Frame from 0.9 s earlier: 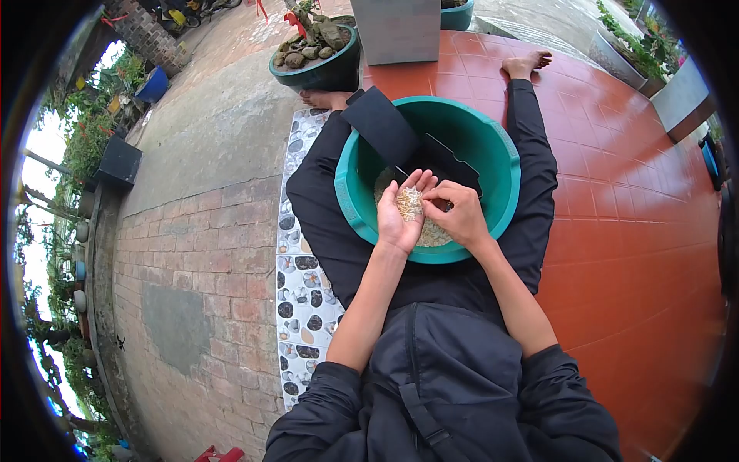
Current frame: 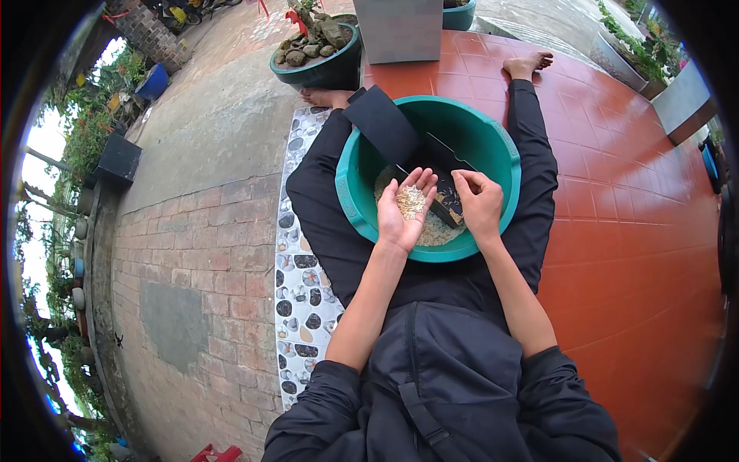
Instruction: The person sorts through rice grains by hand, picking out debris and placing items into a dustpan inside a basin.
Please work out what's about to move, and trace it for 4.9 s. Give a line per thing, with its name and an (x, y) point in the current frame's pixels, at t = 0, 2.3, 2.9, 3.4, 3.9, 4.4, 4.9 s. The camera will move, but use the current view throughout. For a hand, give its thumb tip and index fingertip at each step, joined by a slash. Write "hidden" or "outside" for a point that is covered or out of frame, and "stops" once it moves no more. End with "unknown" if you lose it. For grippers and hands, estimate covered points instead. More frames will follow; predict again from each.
right hand: (457, 174)/(457, 173) (425, 207)/(427, 203) (458, 175)/(460, 176) (424, 205)/(424, 198) (424, 205)/(425, 198) (424, 206)/(426, 201) (447, 182)/(447, 182)

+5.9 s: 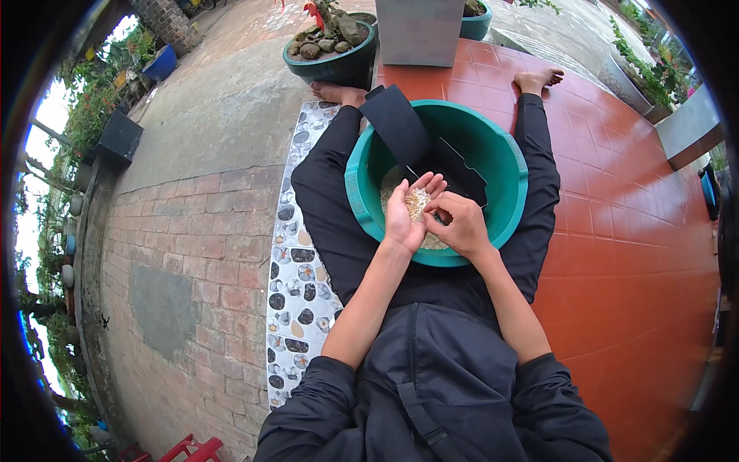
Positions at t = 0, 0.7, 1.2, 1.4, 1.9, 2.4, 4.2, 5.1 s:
right hand: (429, 216)/(432, 209) (459, 186)/(462, 189) (436, 211)/(439, 207) (435, 214)/(437, 208) (437, 210)/(439, 207) (463, 187)/(465, 185) (434, 205)/(437, 200) (445, 193)/(444, 188)

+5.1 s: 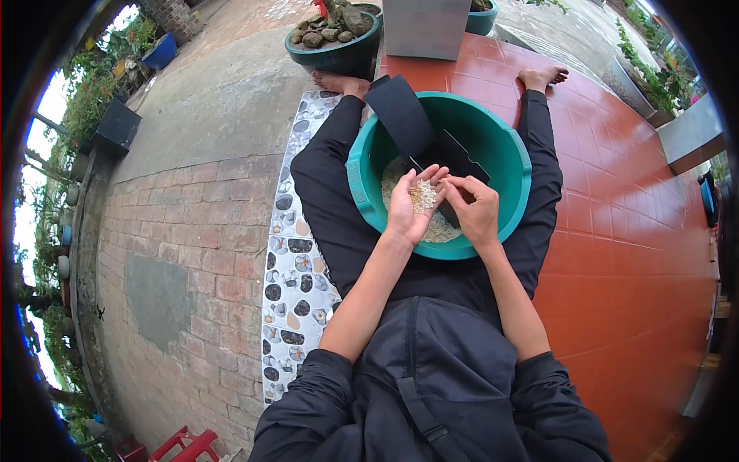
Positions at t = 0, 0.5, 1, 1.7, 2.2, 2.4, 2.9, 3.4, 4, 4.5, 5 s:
right hand: (449, 185)/(448, 180) (474, 171)/(473, 174) (438, 196)/(442, 192) (444, 191)/(445, 187) (472, 172)/(473, 176) (470, 173)/(471, 178) (441, 195)/(444, 191) (442, 195)/(443, 191) (440, 201)/(438, 190) (439, 202)/(441, 196) (439, 202)/(443, 197)

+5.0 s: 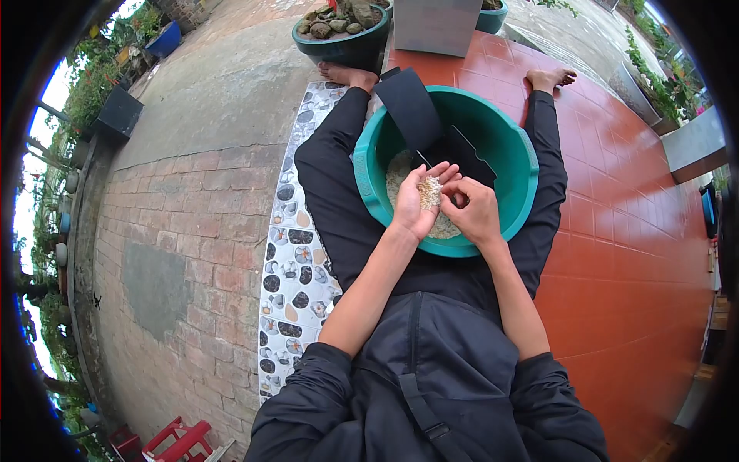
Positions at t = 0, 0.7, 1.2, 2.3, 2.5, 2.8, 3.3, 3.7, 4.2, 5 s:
right hand: (446, 197)/(450, 192) (447, 197)/(449, 190) (449, 197)/(452, 192) (485, 168)/(483, 172) (483, 169)/(482, 174) (450, 195)/(453, 191) (445, 199)/(448, 195) (459, 183)/(458, 181) (475, 172)/(475, 174) (444, 199)/(446, 191)

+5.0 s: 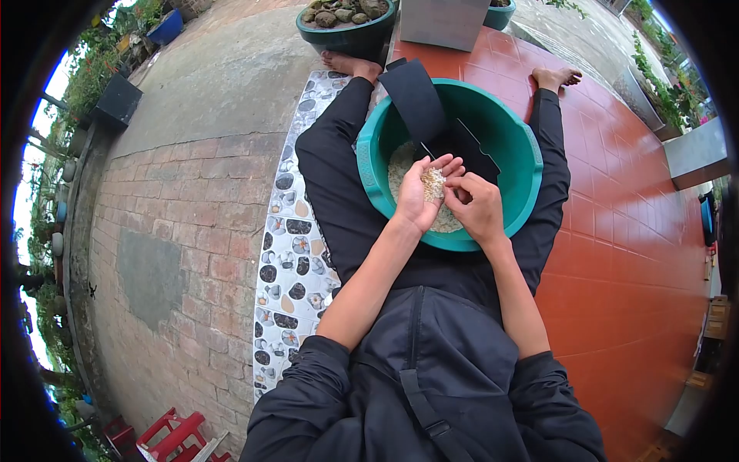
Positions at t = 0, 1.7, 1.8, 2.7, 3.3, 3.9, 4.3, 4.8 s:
right hand: (449, 192)/(451, 184) (449, 190)/(449, 184) (449, 190)/(449, 183) (448, 194)/(449, 186) (476, 168)/(480, 166) (448, 193)/(449, 186) (447, 194)/(448, 187) (481, 167)/(480, 167)

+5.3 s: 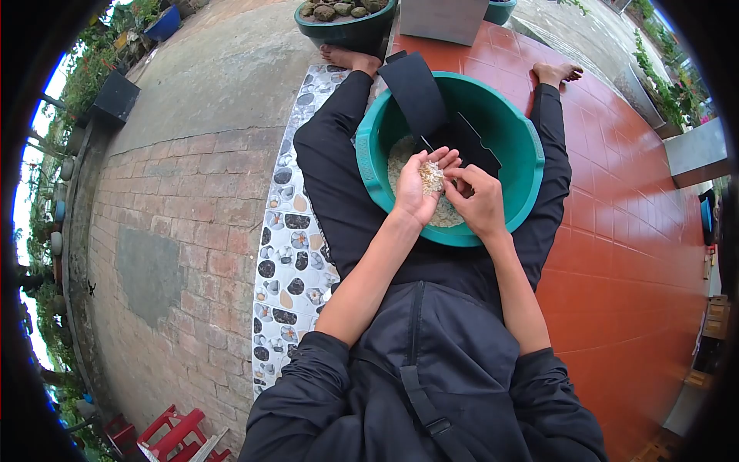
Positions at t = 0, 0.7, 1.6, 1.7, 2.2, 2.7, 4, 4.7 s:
right hand: (448, 183)/(451, 176) (449, 184)/(451, 179) (482, 160)/(482, 155) (470, 165)/(471, 161) (446, 184)/(448, 177) (446, 184)/(449, 179) (446, 188)/(448, 181) (456, 177)/(460, 173)

